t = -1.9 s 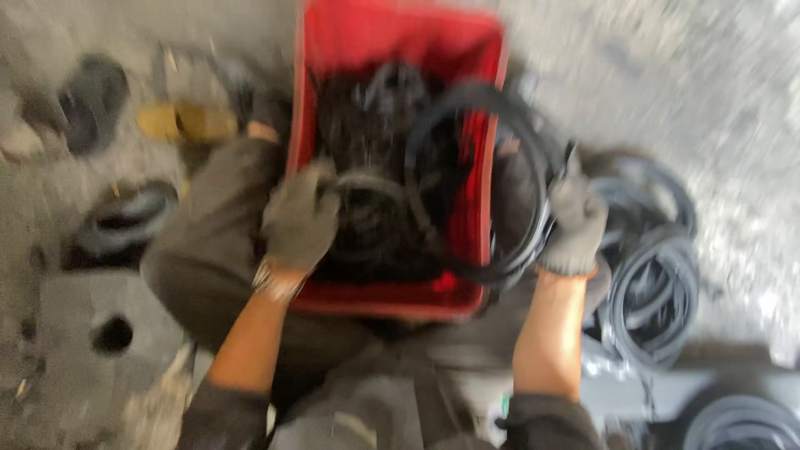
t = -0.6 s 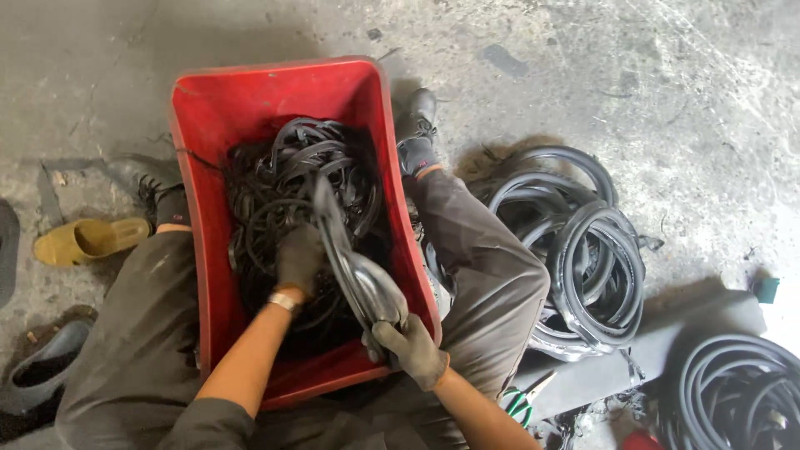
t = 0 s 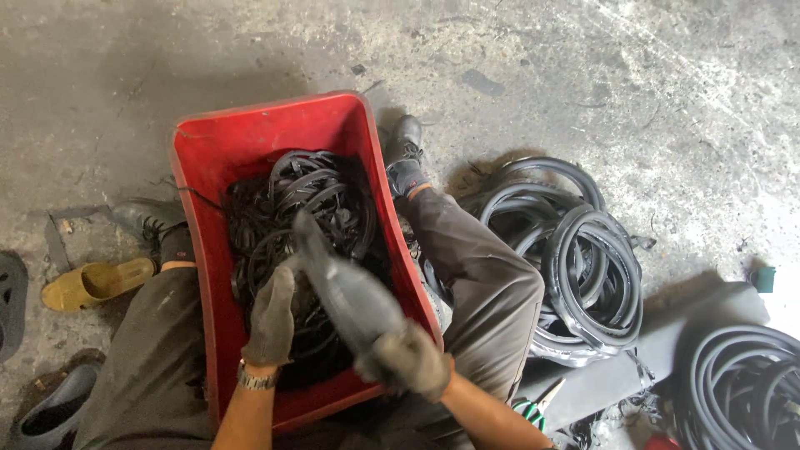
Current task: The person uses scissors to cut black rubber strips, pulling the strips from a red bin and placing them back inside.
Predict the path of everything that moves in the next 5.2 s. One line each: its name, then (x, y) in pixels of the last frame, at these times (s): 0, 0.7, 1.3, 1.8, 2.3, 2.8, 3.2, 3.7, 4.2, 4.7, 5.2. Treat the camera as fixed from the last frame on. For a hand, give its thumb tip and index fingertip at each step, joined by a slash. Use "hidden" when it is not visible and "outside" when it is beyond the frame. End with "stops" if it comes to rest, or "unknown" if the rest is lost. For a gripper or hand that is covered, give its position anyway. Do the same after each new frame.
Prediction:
black rubber ring: (350, 290) (354, 311) (295, 288) (348, 275) (342, 280) (344, 282) (327, 291) (348, 296) (371, 302) (375, 319) (312, 313)
left hand: (281, 266)/(312, 252) (237, 299)/(266, 285) (188, 321)/(193, 321) (323, 303)/(341, 310) (289, 285)/(310, 304) (345, 286)/(314, 268) (334, 269)/(305, 295) (327, 247)/(320, 266) (221, 189)/(225, 196) (256, 242)/(260, 217) (208, 221)/(244, 230)
right hand: (376, 338)/(363, 354) (441, 348)/(407, 308) (363, 229)/(376, 211) (383, 292)/(355, 292) (356, 287)/(340, 300) (353, 296)/(339, 284) (337, 315)/(341, 302) (353, 305)/(345, 298) (440, 381)/(433, 382) (436, 411)/(421, 392) (385, 375)/(366, 362)

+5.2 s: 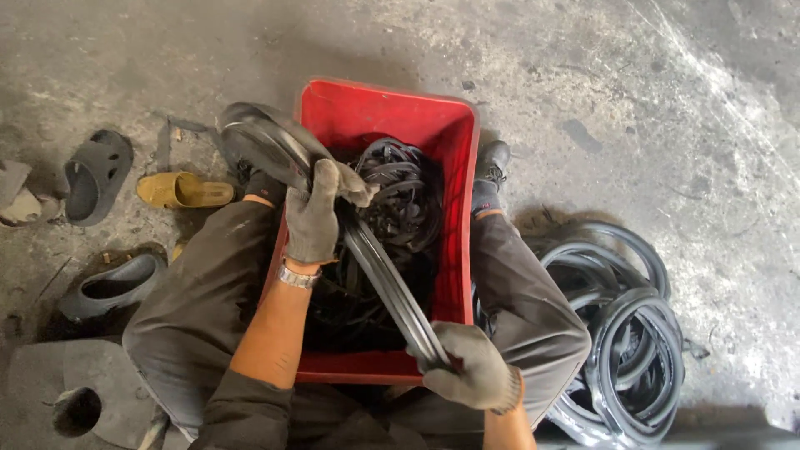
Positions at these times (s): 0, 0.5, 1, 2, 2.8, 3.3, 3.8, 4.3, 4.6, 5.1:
black rubber ring: (385, 285) (401, 282) (458, 327) (398, 291) (418, 316) (421, 305) (431, 298) (425, 312) (429, 301) (427, 294)
left hand: (333, 170)/(355, 189) (388, 210)/(397, 221) (355, 166)/(336, 153) (363, 193)/(364, 203) (366, 177)/(354, 186) (343, 184)/(370, 220) (386, 217)/(398, 220) (426, 224)/(405, 240) (465, 273)/(407, 278) (358, 188)/(351, 204)
right hand: (426, 370)/(414, 350) (420, 328)/(407, 334) (495, 404)/(478, 396) (431, 364)/(410, 344) (481, 395)/(468, 397) (506, 381)/(488, 380) (507, 383)/(488, 386) (472, 377)/(459, 382) (434, 335)/(431, 341) (469, 354)/(458, 358)

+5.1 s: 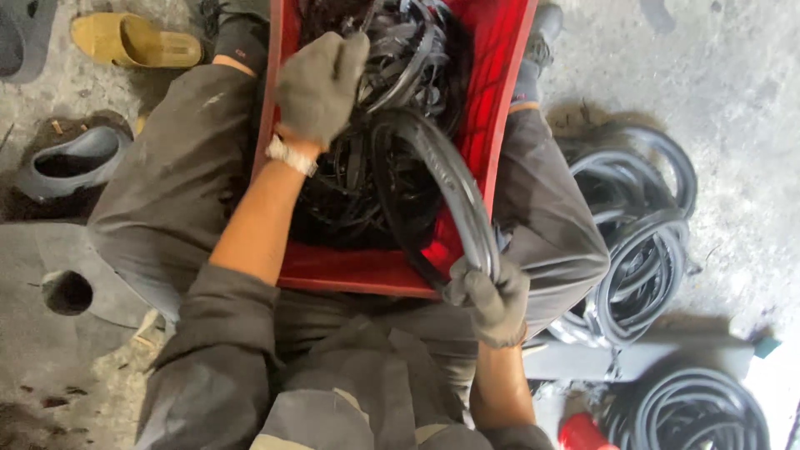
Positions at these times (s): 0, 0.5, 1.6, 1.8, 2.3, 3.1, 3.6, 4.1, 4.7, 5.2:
black rubber ring: (435, 200) (449, 230) (454, 230) (492, 229) (565, 215) (423, 152) (427, 139) (449, 172) (445, 171) (403, 166)
left hand: (362, 40)/(348, 63) (496, 169)/(441, 175) (414, 69)/(407, 105) (366, 67)/(375, 96) (423, 149)/(425, 133) (400, 112)/(431, 104) (485, 162)/(452, 133) (522, 225)/(491, 178) (494, 198)/(477, 160) (393, 133)/(397, 111)
right hand: (473, 274)/(458, 272) (461, 280)/(450, 282) (515, 316)/(496, 302) (588, 330)/(553, 322) (692, 344)/(637, 336) (466, 255)/(463, 243) (542, 354)/(541, 364) (497, 349)/(495, 362) (490, 354)/(490, 366) (486, 353)/(488, 364)

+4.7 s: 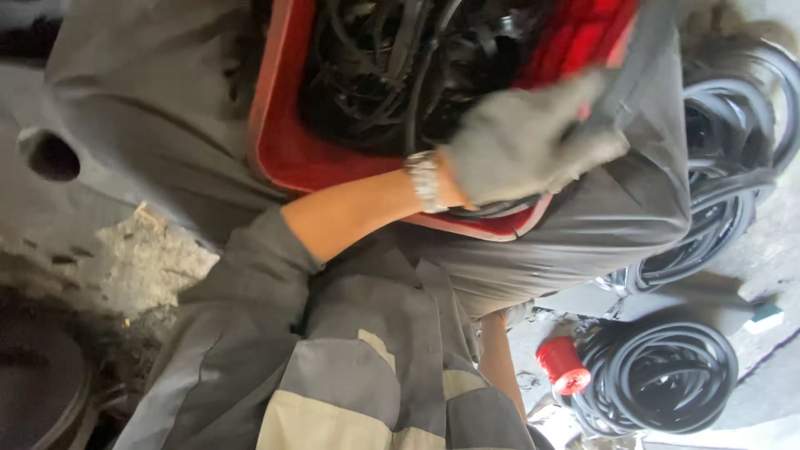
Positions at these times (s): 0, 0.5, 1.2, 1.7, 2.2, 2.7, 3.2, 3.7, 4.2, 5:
black rubber ring: (538, 81) (481, 67) (540, 71) (516, 59) (457, 22) (452, 26) (452, 28) (482, 28) (466, 33) (481, 37)
green-handled scissors: hidden hidden (567, 310) (580, 200) (464, 145) (454, 144) (459, 134) (487, 137) (456, 138) (492, 79)
left hand: (606, 148)/(599, 73) outside (557, 81)/outside outside outside outside outside outside outside outside
right hand: (487, 265)/(483, 274) (484, 264)/(481, 273) (604, 309)/(582, 292) (567, 226)/(566, 205) (461, 174)/(476, 150) (442, 172)/(466, 147) (454, 160)/(472, 139) (478, 166)/(481, 142) (445, 162)/(467, 144) (479, 107)/(488, 101)

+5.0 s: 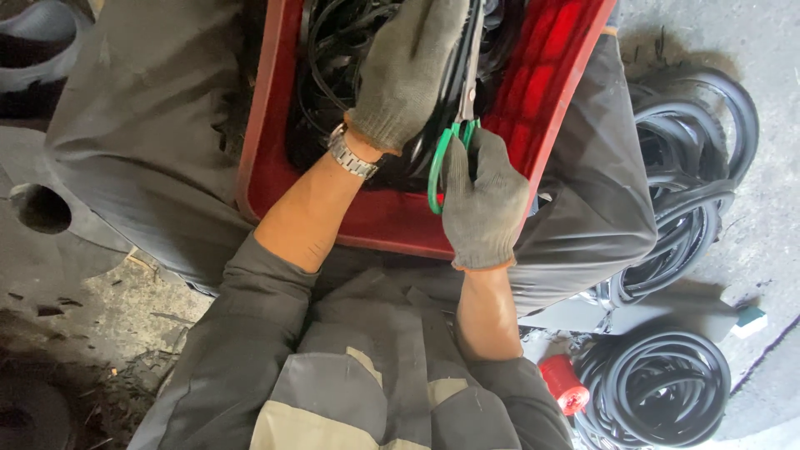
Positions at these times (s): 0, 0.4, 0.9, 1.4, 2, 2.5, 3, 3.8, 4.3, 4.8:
black rubber ring: (450, 81) (432, 83) (420, 75) (434, 72) (460, 90) (440, 86) (443, 87) (457, 95) (440, 96) (429, 96)
green-handled scissors: (464, 115) (492, 113) (459, 161) (437, 159) (486, 148) (442, 163) (446, 147) (459, 166) (444, 182) (437, 157)
left hand: (453, 35)/outside (436, 13)/outside (421, 22)/outside (436, 11)/outside (462, 27)/outside (440, 25)/outside (446, 42)/outside (462, 49)/outside (449, 34)/outside (435, 19)/outside
right hand: (454, 140)/(462, 134) (497, 131)/(459, 130) (453, 187)/(446, 177) (422, 183)/(445, 166) (478, 179)/(478, 167) (429, 189)/(449, 174) (434, 167)/(446, 164) (454, 192)/(455, 190) (432, 207)/(447, 198) (426, 181)/(439, 177)

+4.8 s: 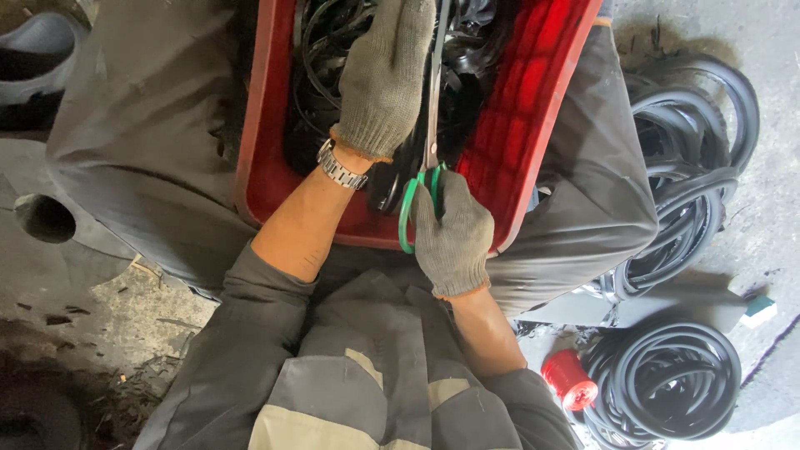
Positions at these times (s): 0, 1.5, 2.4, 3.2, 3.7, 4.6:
black rubber ring: (420, 100) (516, 62) (446, 72) (457, 71) (463, 65) (447, 81)
green-handled scissors: (430, 160) (492, 174) (444, 137) (477, 68) (470, 96) (445, 140)
left hand: (422, 23)/outside (526, 18)/outside (450, 13)/outside (462, 23)/outside (466, 30)/outside (450, 52)/(444, 11)
right hand: (420, 184)/(434, 180) (484, 198)/(469, 185) (427, 162)/(446, 158) (479, 78)/(483, 89) (472, 116)/(475, 109) (430, 164)/(444, 161)

